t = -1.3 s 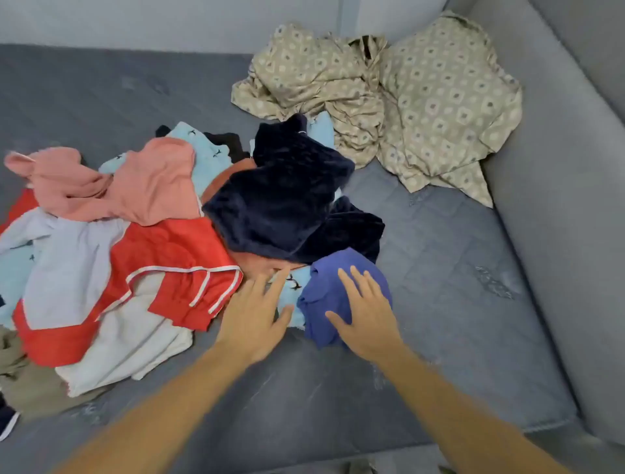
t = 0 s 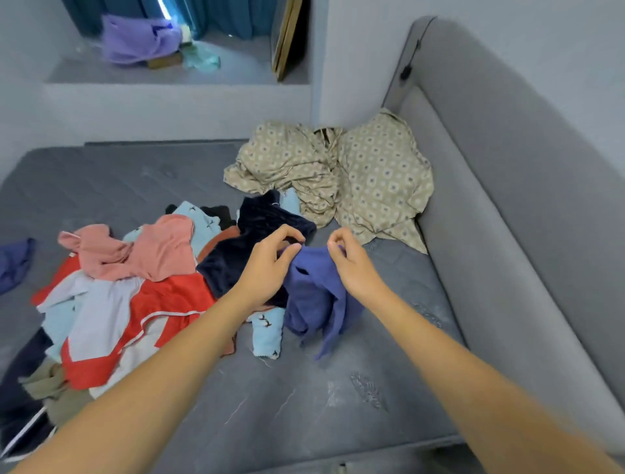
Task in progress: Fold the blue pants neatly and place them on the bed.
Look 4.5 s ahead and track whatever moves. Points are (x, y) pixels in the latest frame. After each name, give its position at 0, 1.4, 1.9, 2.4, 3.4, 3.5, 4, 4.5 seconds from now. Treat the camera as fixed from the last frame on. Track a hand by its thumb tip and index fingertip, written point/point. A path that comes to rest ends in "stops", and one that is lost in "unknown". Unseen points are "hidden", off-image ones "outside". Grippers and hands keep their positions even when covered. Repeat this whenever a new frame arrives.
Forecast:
blue pants: (320, 293) (302, 236) (277, 211) (290, 218) (310, 307) (313, 321) (324, 348) (324, 351)
left hand: (297, 245)/(303, 246) (257, 106)/(271, 131) (237, 105)/(226, 115) (203, 137)/(201, 145) (285, 332)/(282, 335) (294, 357)/(288, 360) (317, 313)/(319, 302) (309, 306)/(313, 304)
right hand: (327, 242)/(330, 250) (331, 106)/(327, 121) (382, 79)/(386, 102) (403, 133)/(392, 141) (359, 321)/(359, 321) (351, 346)/(353, 343) (343, 310)/(345, 298) (339, 314)/(338, 310)

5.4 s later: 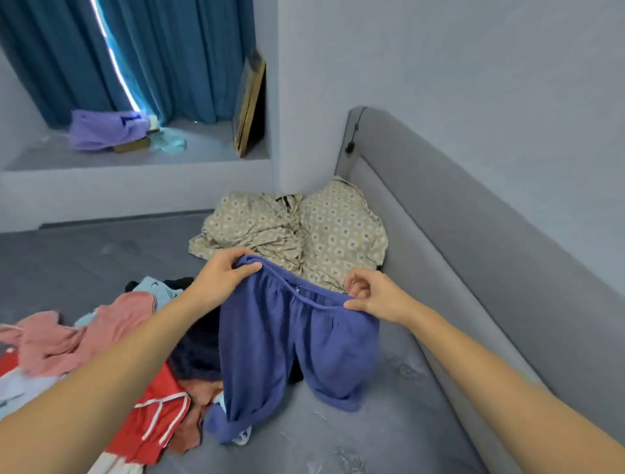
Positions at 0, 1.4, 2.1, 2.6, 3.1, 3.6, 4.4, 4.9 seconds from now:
blue pants: (295, 332) (214, 300) (200, 336) (193, 359) (199, 343) (200, 320) (182, 310) (173, 305)
left hand: (257, 265)/(262, 268) (147, 176)/(142, 194) (156, 231)/(152, 247) (192, 208)/(204, 218) (199, 214)/(206, 200) (165, 199)/(175, 190) (135, 188)/(146, 181) (132, 186)/(140, 180)
right hand: (348, 307)/(351, 297) (296, 184)/(304, 179) (268, 231)/(265, 229) (211, 230)/(198, 211) (199, 207)/(192, 201) (223, 230)/(229, 226) (200, 215)/(203, 200) (195, 223)/(204, 212)

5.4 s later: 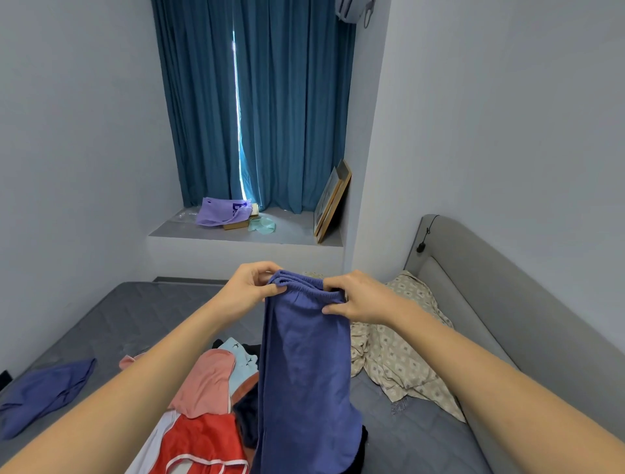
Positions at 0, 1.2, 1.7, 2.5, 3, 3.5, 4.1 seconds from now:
blue pants: (306, 376) (331, 411) outside outside outside outside outside
left hand: (285, 285)/(289, 280) (308, 339)/(313, 344) (332, 444)/(342, 453) (373, 466)/outside (354, 427)/(353, 433) (354, 445)/(345, 447) outside
right hand: (324, 307)/(335, 302) (366, 352)/(364, 353) (416, 458)/(415, 459) outside (385, 433)/(390, 442) (373, 462)/(378, 462) outside

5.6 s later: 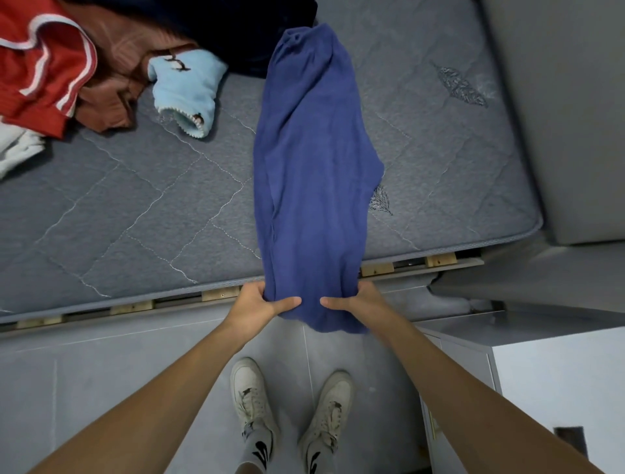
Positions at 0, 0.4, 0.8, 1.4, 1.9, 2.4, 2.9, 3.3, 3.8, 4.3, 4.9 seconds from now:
blue pants: (314, 184) (315, 197) (317, 211) (326, 172) (319, 150) (314, 142) (315, 122) (315, 122) (314, 120) (314, 118) (341, 167)
left hand: (300, 301)/(294, 287) (304, 335)/(294, 312) (314, 371)/(289, 328) (296, 271)/(308, 265) (307, 162)/(309, 155) (283, 65)/(300, 78) (277, 11)/(276, 10) outside (288, 151)/(269, 145) (279, 184)/(274, 186) (307, 248)/(302, 230)
right hand: (319, 299)/(326, 287) (327, 331)/(340, 315) (348, 363)/(355, 343) (398, 278)/(393, 272) (381, 162)/(375, 158) (365, 74)/(349, 90) (355, 23)/(349, 20) (338, 88)/(328, 60) (362, 148)/(368, 122) (360, 170)/(358, 165) (407, 229)/(411, 222)

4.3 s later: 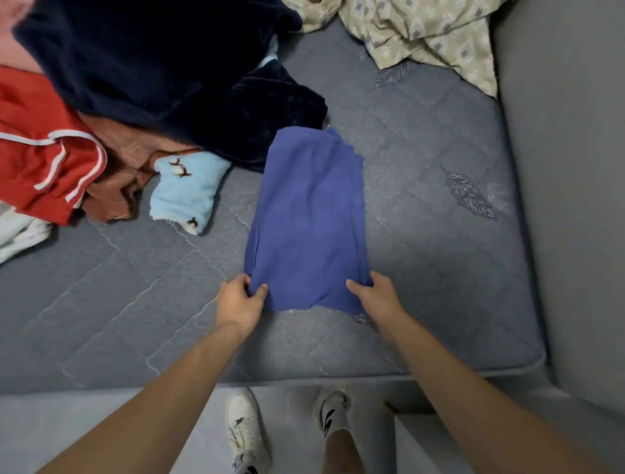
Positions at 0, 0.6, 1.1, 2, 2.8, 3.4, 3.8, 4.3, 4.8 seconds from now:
blue pants: (309, 223) (328, 278) (325, 276) (329, 216) (321, 222) (382, 236) (450, 285) (449, 270) (449, 270)
left hand: (264, 290)/(257, 295) (281, 365)/(274, 355) (280, 370)/(303, 333) (320, 219)/(324, 191) (289, 197)/(268, 213) (354, 220)/(337, 214) (420, 272)/(404, 264) (455, 290)/(447, 250) (402, 249)/(391, 213)
right hand: (347, 284)/(348, 275) (391, 352)/(397, 343) (401, 364)/(378, 332) (347, 216)/(349, 181) (351, 200)/(366, 215) (420, 219)/(423, 212) (493, 267)/(496, 269) (474, 272)/(480, 243) (445, 261)/(451, 226)

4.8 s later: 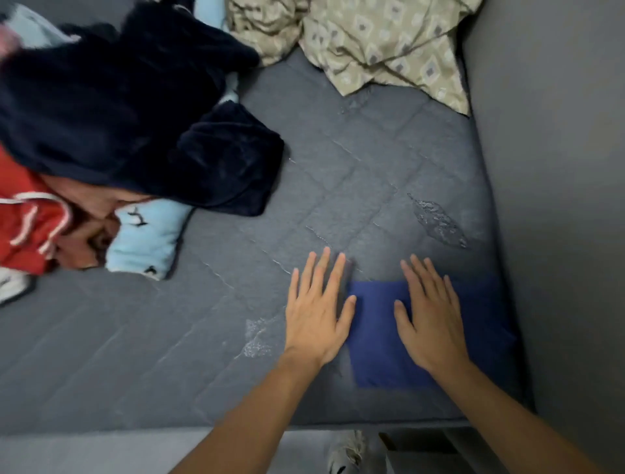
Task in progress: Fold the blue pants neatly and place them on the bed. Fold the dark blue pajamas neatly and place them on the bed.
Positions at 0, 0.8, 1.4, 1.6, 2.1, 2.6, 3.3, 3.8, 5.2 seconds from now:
dark navy velvet pajama top: (137, 112) (137, 112) (137, 101) (145, 95) (156, 102) (149, 103) outside hidden hidden
left hand: (350, 295)/(338, 255) (54, 225)/(26, 187) (31, 114)/(13, 105) (54, 127)/(31, 97) (111, 186)/(87, 132) (61, 114)/(52, 109) unknown
right hand: (401, 303)/(407, 264) (91, 192)/(123, 156) (96, 141)/(98, 137) (128, 156)/(120, 149) (160, 165)/(141, 152) (93, 118)/(138, 108) unknown

